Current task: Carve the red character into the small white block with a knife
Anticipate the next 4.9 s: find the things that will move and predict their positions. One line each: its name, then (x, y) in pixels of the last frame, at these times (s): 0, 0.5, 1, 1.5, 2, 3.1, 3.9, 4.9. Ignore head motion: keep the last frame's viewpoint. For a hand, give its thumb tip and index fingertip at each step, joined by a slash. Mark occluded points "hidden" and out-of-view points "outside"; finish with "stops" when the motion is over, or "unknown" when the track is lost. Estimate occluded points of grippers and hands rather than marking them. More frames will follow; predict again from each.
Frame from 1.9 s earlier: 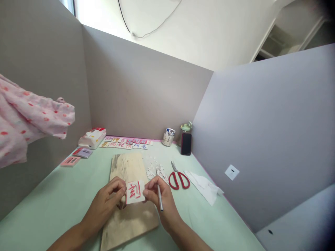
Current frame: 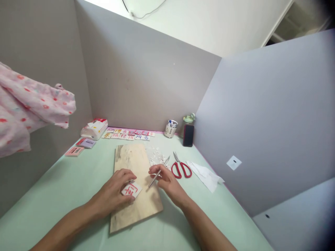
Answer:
silver craft knife: (158, 174) (153, 187) (147, 197) (148, 199) (149, 199) (150, 200) (150, 201) (149, 197)
left hand: (131, 196)/(137, 181) (130, 199)/(134, 183) (132, 198)/(134, 185) (132, 198)/(134, 185) (135, 200)/(134, 186) (133, 194)/(133, 187) (131, 195)/(134, 182) (132, 193)/(130, 189)
right hand: (154, 180)/(152, 174) (155, 190)/(146, 183) (154, 200)/(148, 200) (153, 202)/(147, 201) (153, 199)/(146, 198) (153, 199)/(146, 198) (153, 201)/(146, 200) (150, 197)/(145, 197)

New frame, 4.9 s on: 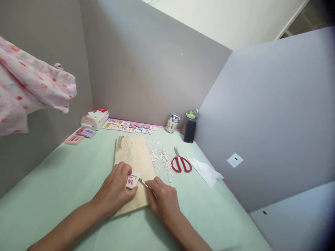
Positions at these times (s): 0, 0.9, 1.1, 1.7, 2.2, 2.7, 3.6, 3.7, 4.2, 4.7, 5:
silver craft knife: (149, 188) (152, 176) (143, 181) (154, 180) (148, 188) (145, 188) (155, 182) (156, 178) (161, 174) (160, 193) (158, 196)
left hand: (132, 184)/(131, 179) (130, 184)/(130, 178) (130, 184)/(131, 176) (130, 186)/(134, 170) (134, 188)/(136, 170) (134, 187)/(135, 169) (133, 188)/(136, 167) (130, 189)/(136, 165) (127, 190)/(138, 169) stops
right hand: (150, 188)/(145, 188) (153, 177)/(149, 173) (141, 185)/(138, 181) (156, 180)/(149, 181) (153, 192)/(145, 181) (152, 194)/(143, 188) (158, 184)/(150, 176) (159, 182)/(151, 174) (164, 194)/(155, 170) (145, 192)/(146, 194) (143, 194)/(144, 195)

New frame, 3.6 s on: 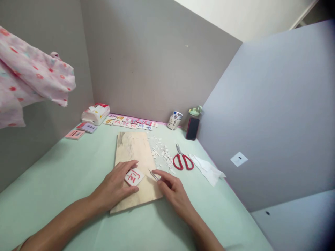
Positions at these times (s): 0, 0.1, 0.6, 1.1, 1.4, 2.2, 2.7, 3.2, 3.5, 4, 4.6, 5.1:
small white block with red character: (134, 177) (135, 177) (136, 182) stops
silver craft knife: (157, 179) (158, 176) (163, 172) (162, 191) (160, 194) (158, 195) (158, 197) (158, 199) (158, 199) (159, 200) (160, 209) (156, 221)
left hand: (134, 185)/(137, 163) (132, 186)/(137, 162) (128, 187)/(139, 166) (129, 187)/(139, 168) (129, 187)/(139, 168) (129, 186)/(139, 169) (129, 187)/(140, 168) (129, 187)/(140, 168) (129, 187)/(140, 167) (128, 188)/(138, 165) (134, 192)/(140, 171) (139, 196)/(140, 176)
right hand: (160, 181)/(152, 174) (161, 179)/(153, 172) (167, 194)/(157, 168) (147, 190)/(148, 192) (145, 192)/(145, 193) (143, 192)/(146, 195) (143, 191)/(147, 196) (143, 193)/(147, 198) (143, 194)/(147, 198) (145, 194)/(148, 198) (147, 193)/(150, 200) (147, 196)/(147, 208)

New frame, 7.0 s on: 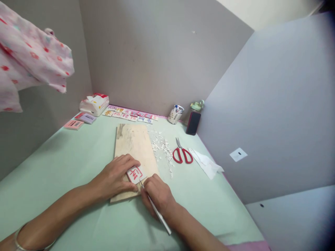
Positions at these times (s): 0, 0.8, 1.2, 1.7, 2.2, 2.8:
right hand: (145, 188)/(144, 201) (145, 188)/(145, 200) (143, 191)/(143, 202) (148, 184)/(147, 196) (145, 187)/(145, 201) (149, 185)/(151, 195)

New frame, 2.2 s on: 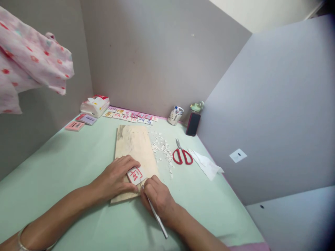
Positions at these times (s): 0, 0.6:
silver craft knife: (154, 211) (158, 206)
right hand: (144, 188)/(144, 202) (148, 186)/(150, 196)

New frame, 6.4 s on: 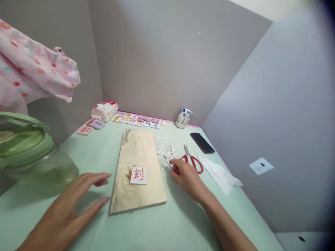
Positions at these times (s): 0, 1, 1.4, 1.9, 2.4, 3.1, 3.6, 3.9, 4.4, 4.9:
silver craft knife: (169, 164) (149, 182) stops
left hand: (102, 196)/(104, 176) (133, 178)/(137, 164) stops
right hand: (175, 172)/(169, 167) (162, 184)/(152, 184) (162, 183)/(153, 185) (161, 185)/(153, 185) (162, 186)/(156, 190) (162, 185)/(157, 190) (159, 184)/(155, 190) (158, 184)/(155, 190) (155, 182)/(154, 185) (157, 185)/(151, 186)

